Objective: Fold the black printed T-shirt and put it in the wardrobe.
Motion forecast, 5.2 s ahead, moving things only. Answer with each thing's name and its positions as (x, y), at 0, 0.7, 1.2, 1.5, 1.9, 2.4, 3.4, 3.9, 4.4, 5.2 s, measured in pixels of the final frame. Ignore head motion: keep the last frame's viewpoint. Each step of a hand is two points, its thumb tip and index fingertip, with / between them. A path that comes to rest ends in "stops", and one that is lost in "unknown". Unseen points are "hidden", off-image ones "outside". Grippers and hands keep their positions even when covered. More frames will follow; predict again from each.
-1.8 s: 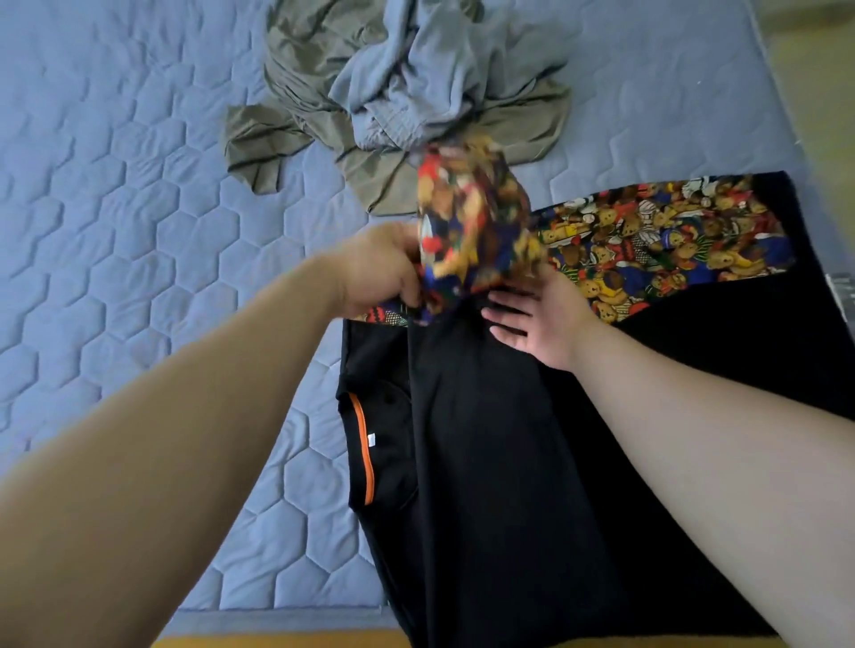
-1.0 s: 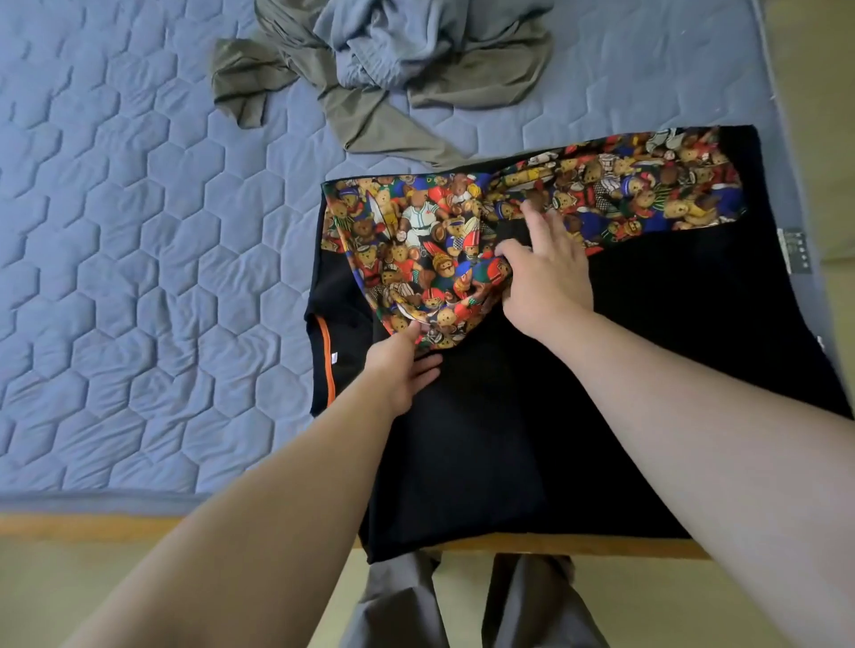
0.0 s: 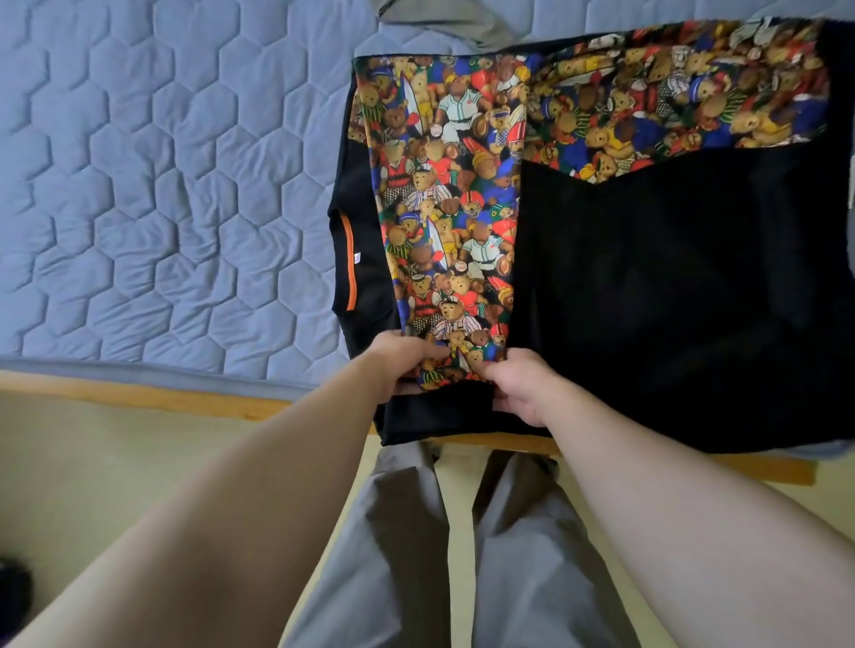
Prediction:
black T-shirt with teddy bear print: (594, 247) (587, 245) (572, 228) (541, 306) (541, 306) (553, 235) (562, 246) (544, 250) (553, 249) (540, 242)
left hand: (450, 353)/(434, 345) (418, 304)/(383, 294) (424, 118)/(426, 69) (409, 71)/(408, 60) (413, 78)/(419, 40) (463, 156)/(457, 111) (452, 232)/(441, 188) (399, 135)/(353, 107) (401, 147)/(382, 156) (364, 148)/(344, 153)
right hand: (466, 365)/(472, 360) (479, 337)/(523, 322) (466, 183)/(495, 140) (485, 112)/(514, 69) (486, 110)/(512, 66) (434, 332)/(463, 294) (395, 386)/(441, 338) (402, 415)/(411, 342) (391, 381)/(411, 332) (387, 389)/(405, 357)

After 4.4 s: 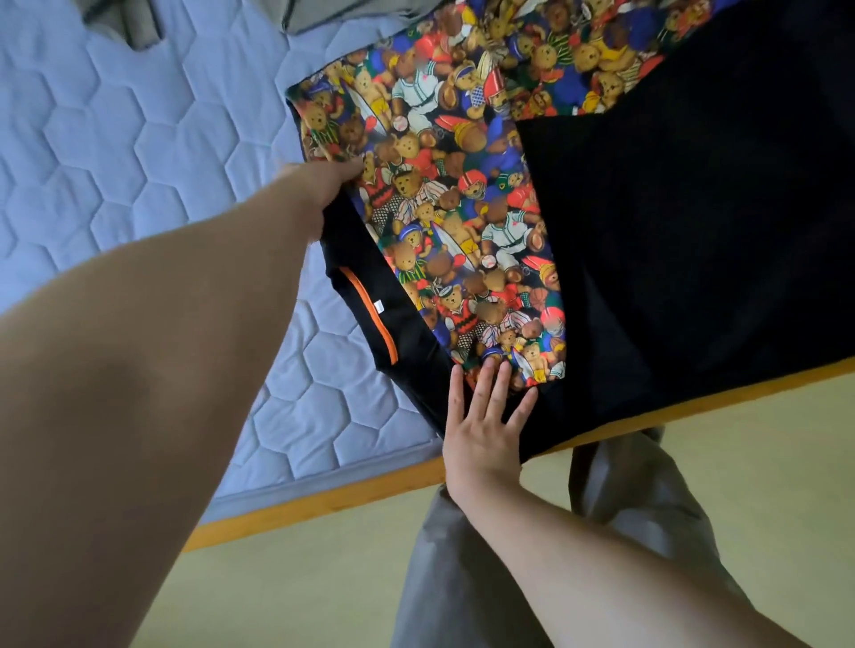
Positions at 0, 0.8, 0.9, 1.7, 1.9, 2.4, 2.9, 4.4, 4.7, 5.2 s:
black T-shirt with teddy bear print: (588, 207) (582, 211) (542, 234) (596, 269) (666, 231) (673, 221) (666, 218) (588, 206) (596, 219) (599, 212)
left hand: (371, 169)/(353, 186) (338, 192)/(319, 206) (303, 219)/(283, 236) (356, 113)/(341, 113) outside outside/(628, 6) (672, 26)/(636, 6) (587, 46)/outside (598, 36)/outside (497, 147)/(470, 91)
right hand: (468, 418)/(468, 361) (473, 434)/(474, 389) (453, 464)/(446, 417) (535, 493)/(515, 488) (684, 404)/(659, 379) (764, 306)/(744, 277) (753, 302)/(809, 301) (582, 302)/(595, 247) (599, 401)/(596, 345) (473, 332)/(458, 282)

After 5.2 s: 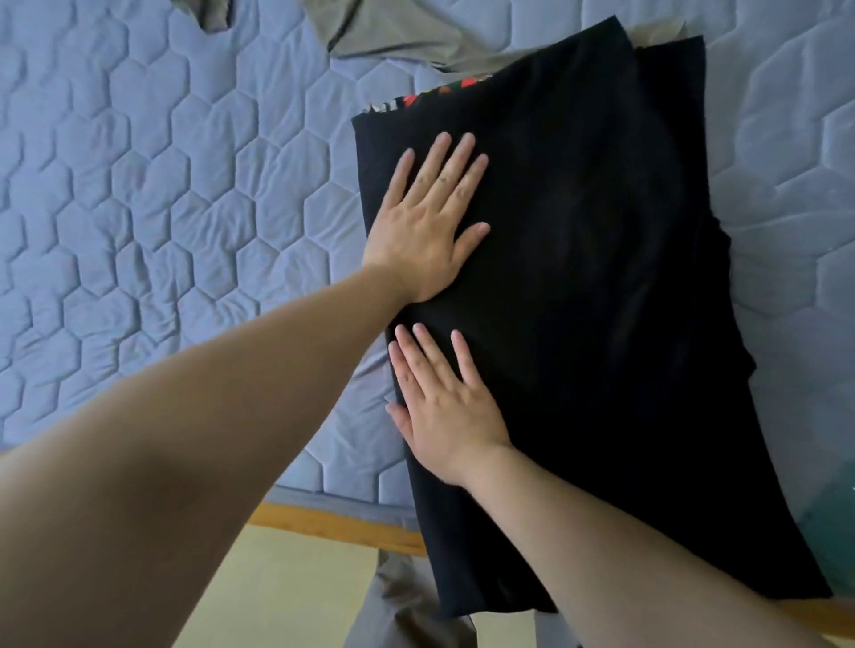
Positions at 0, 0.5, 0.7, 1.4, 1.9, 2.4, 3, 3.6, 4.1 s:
black T-shirt with teddy bear print: (568, 327) (568, 321) (572, 324) (585, 317) (574, 329) (549, 324) (547, 313) (528, 217) (529, 200)
left hand: (482, 222)/(475, 158) (443, 174)/(415, 124) (438, 157)/(413, 110) (579, 325)/(550, 257) (540, 390)/(528, 333) (415, 383)/(414, 396) (437, 433)/(440, 439) (368, 305)/(398, 299) (413, 315)/(407, 308)
right hand: (395, 398)/(403, 340) (406, 488)/(412, 424) (409, 532)/(415, 467) (663, 415)/(704, 365) (730, 430)/(748, 428) (692, 322)/(699, 333) (680, 391)/(680, 386) (779, 236)/(719, 249) (684, 254)/(694, 263)

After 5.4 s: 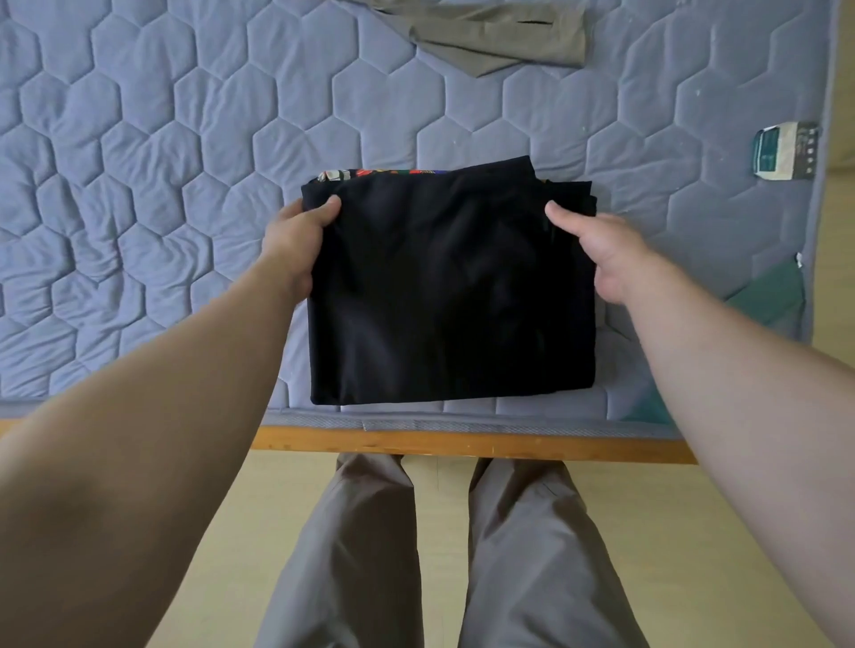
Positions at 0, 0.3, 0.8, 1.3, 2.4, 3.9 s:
black T-shirt with teddy bear print: (452, 283) (455, 272) (454, 260) (447, 269) (440, 259) (446, 274)
left hand: (344, 204)/(343, 199) (339, 186)/(341, 184) (333, 173)/(334, 182) (424, 224)/(404, 178) (411, 255)/(386, 212) (328, 245)/(329, 273)
right hand: (538, 196)/(544, 211) (562, 206)/(563, 201) (560, 169)/(570, 168) (463, 212)/(485, 165) (448, 269)/(474, 225) (472, 282)/(495, 232)

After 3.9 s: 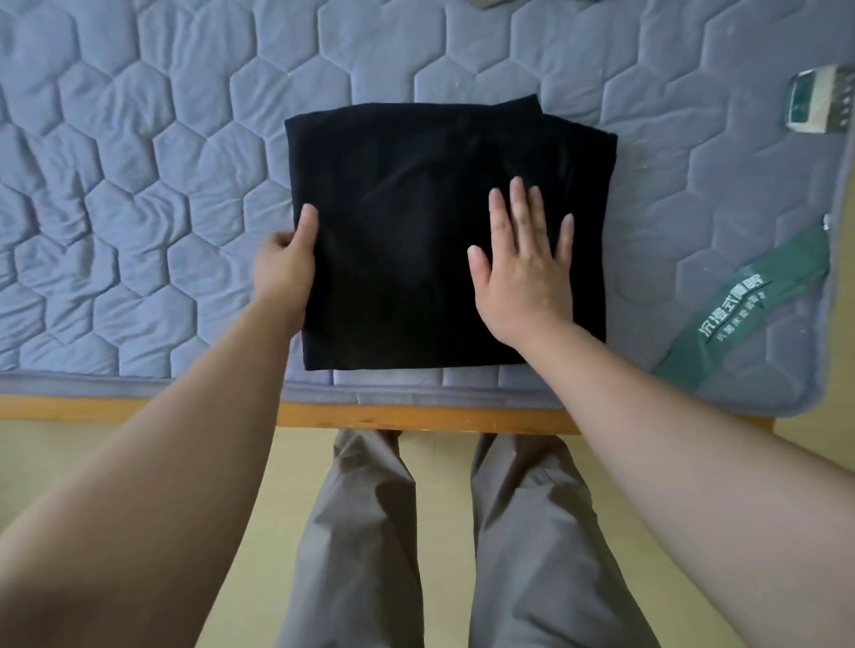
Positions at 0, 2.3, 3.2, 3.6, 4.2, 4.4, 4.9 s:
black T-shirt with teddy bear print: (448, 236) (517, 242) (461, 255) (461, 257) (452, 313) (452, 312) (459, 385)
left hand: (316, 202)/(319, 236) (514, 168)/(505, 163) (402, 197)/(404, 131) (382, 197)/(388, 165) (384, 370)/(396, 330) (382, 378)/(395, 334) (392, 492)/(323, 301)
right hand: (476, 244)/(501, 189) (534, 271)/(529, 243) (508, 185)/(494, 117) (546, 183)/(528, 154) (532, 382)/(518, 318) (546, 376)/(518, 324) (588, 374)/(556, 335)

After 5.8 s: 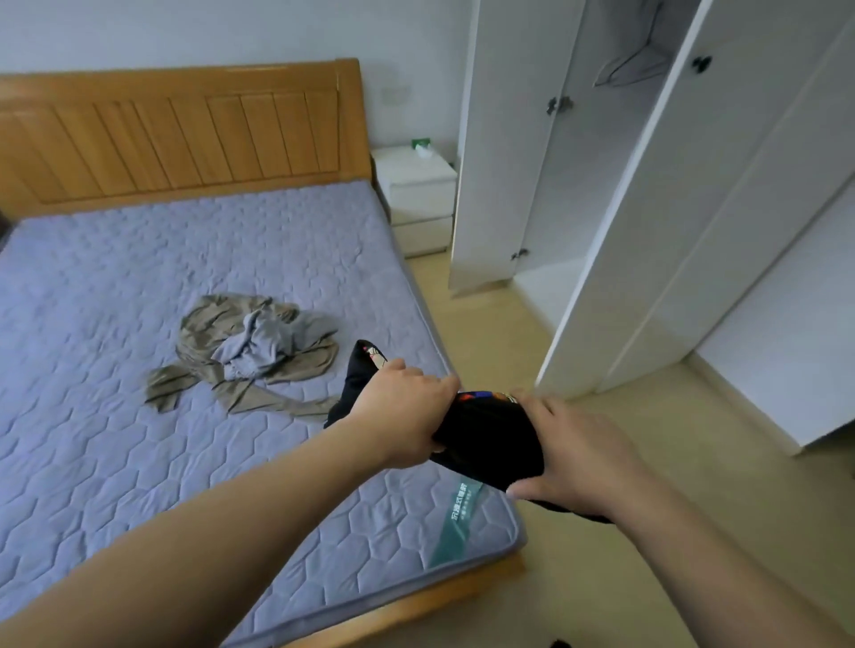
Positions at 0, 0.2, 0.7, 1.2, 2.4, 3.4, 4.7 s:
black T-shirt with teddy bear print: (474, 434) (537, 416) (620, 358) (513, 284) (478, 91) outside outside
left hand: (447, 435)/(441, 398) (508, 412)/(505, 377) (585, 383)/(567, 344) (478, 303)/(467, 284) (448, 106)/(452, 82) outside outside
right hand: (503, 495)/(507, 392) (572, 457)/(570, 386) (662, 363)/(659, 343) (544, 278)/(541, 260) (514, 107)/(512, 87) outside outside

